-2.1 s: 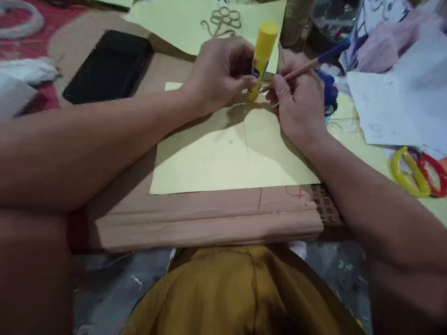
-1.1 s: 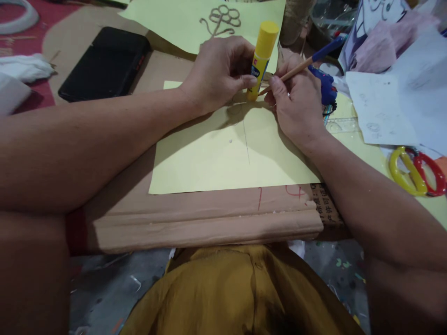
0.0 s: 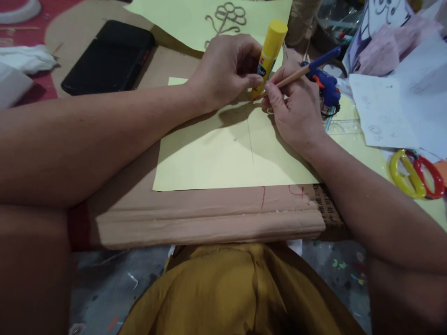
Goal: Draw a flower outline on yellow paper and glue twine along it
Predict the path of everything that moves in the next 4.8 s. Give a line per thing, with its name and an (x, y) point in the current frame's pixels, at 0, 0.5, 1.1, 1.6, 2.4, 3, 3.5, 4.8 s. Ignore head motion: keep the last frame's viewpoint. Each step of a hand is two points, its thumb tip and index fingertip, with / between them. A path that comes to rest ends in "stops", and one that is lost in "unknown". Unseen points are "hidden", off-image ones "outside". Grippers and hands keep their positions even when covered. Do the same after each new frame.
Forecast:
yellow glue stick: (267, 59) (269, 57) (269, 57) (268, 60) (268, 62) (269, 61) (269, 61) (234, 12)
wooden pencil with blue end: (298, 73) (286, 82) (287, 79) (299, 72) (312, 59) (301, 38) hidden (295, 60)
left hand: (256, 86)/(266, 71) (258, 91)/(267, 71) (249, 86)/(266, 71) (259, 85)/(267, 68) (258, 88)/(265, 74) (247, 88)/(266, 72) (253, 87)/(264, 73) (242, 37)/(228, 12)
right hand: (264, 84)/(263, 95) (258, 90)/(259, 98) (257, 89)/(261, 95) (267, 84)/(266, 94) (270, 63)/(283, 77) (255, 59)/(270, 69) unknown

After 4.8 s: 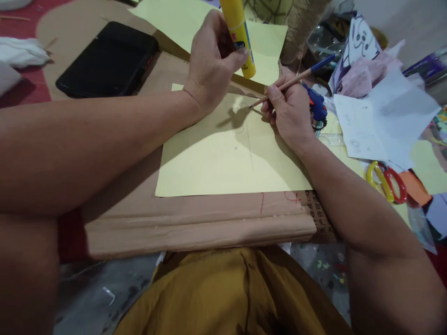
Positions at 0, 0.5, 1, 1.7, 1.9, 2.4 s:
yellow glue stick: (240, 35) (241, 37) (242, 41) (260, 63) (264, 71) (264, 76)
wooden pencil with blue end: (292, 82) (289, 80) (291, 78) (325, 73) (330, 71) (323, 73)
left hand: (246, 57)/(235, 35) (253, 53)/(237, 36) (253, 57)/(240, 36) (254, 89)/(256, 69) (253, 93)/(260, 79) (253, 97)/(260, 85)
right hand: (261, 78)/(269, 97) (260, 76)/(268, 94) (261, 79)/(270, 91) (290, 66)/(296, 86) (294, 72)/(302, 84) (285, 76)/(296, 88)

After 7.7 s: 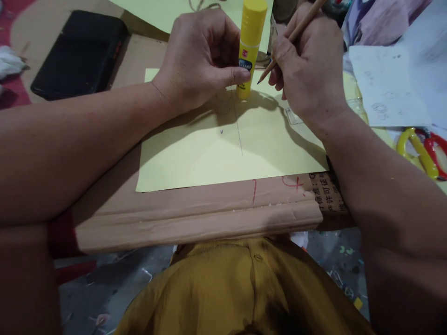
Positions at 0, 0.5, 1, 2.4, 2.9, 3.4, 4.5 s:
wooden pencil with blue end: hidden hidden (302, 32) hidden (293, 35) (291, 39) (286, 69)

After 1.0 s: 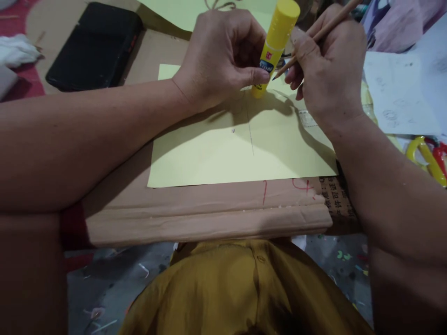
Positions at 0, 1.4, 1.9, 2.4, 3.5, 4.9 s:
wooden pencil with blue end: (320, 34) hidden (311, 37) (309, 41) (304, 71) (320, 38)

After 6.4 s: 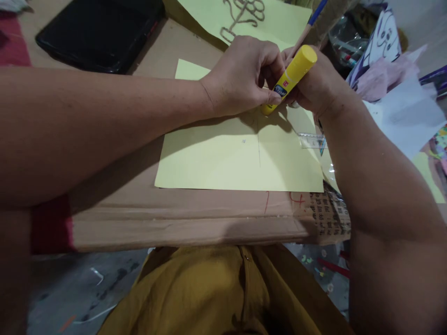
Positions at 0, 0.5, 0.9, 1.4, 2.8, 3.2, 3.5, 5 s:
yellow glue stick: (288, 79) (288, 80) (288, 80) (272, 34) (271, 35) (267, 28) (266, 30) (246, 8)
wooden pencil with blue end: (302, 38) (305, 40) (319, 46) (327, 86) (315, 82) (325, 85) (313, 86) outside
left hand: (269, 102)/(280, 88) (268, 103)/(279, 88) (270, 101)/(276, 87) (268, 57)/(258, 37) (262, 56)/(254, 32) (265, 63)/(254, 33) (262, 62)/(254, 35) (272, 16)/(240, 12)
right hand: (270, 73)/(285, 75) (269, 72)/(286, 72) (281, 79)/(285, 80) (282, 79)/(297, 99) (281, 72)/(282, 95) (293, 73)/(288, 94) (279, 79)/(280, 100) (436, 70)/(401, 81)

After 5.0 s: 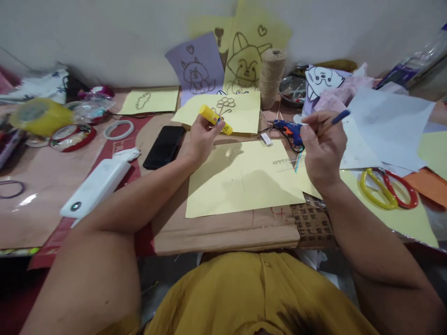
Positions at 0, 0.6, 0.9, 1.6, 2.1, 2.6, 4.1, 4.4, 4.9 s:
yellow glue stick: (216, 120) (273, 138) (298, 120) (291, 127) (290, 128) (297, 129) (282, 141) (280, 137) (281, 144)
wooden pencil with blue end: (325, 126) (275, 149) (300, 125) (288, 136) (289, 132) (295, 137) (288, 151) (285, 155) (275, 174)
left hand: (226, 121)/(216, 118) (283, 155)/(265, 146) (225, 126)/(219, 131) (219, 151)/(217, 143) (218, 153)/(217, 148) (218, 154)/(217, 150) (218, 153)/(216, 149) (218, 154)/(216, 149) (226, 155)/(226, 150)
right hand: (302, 125)/(302, 125) (251, 162)/(266, 158) (277, 132)/(284, 134) (279, 137)/(281, 141) (286, 141)/(298, 146) (294, 145)/(299, 145) (278, 148)/(270, 133) (272, 150)/(266, 139) (248, 176)/(247, 172)

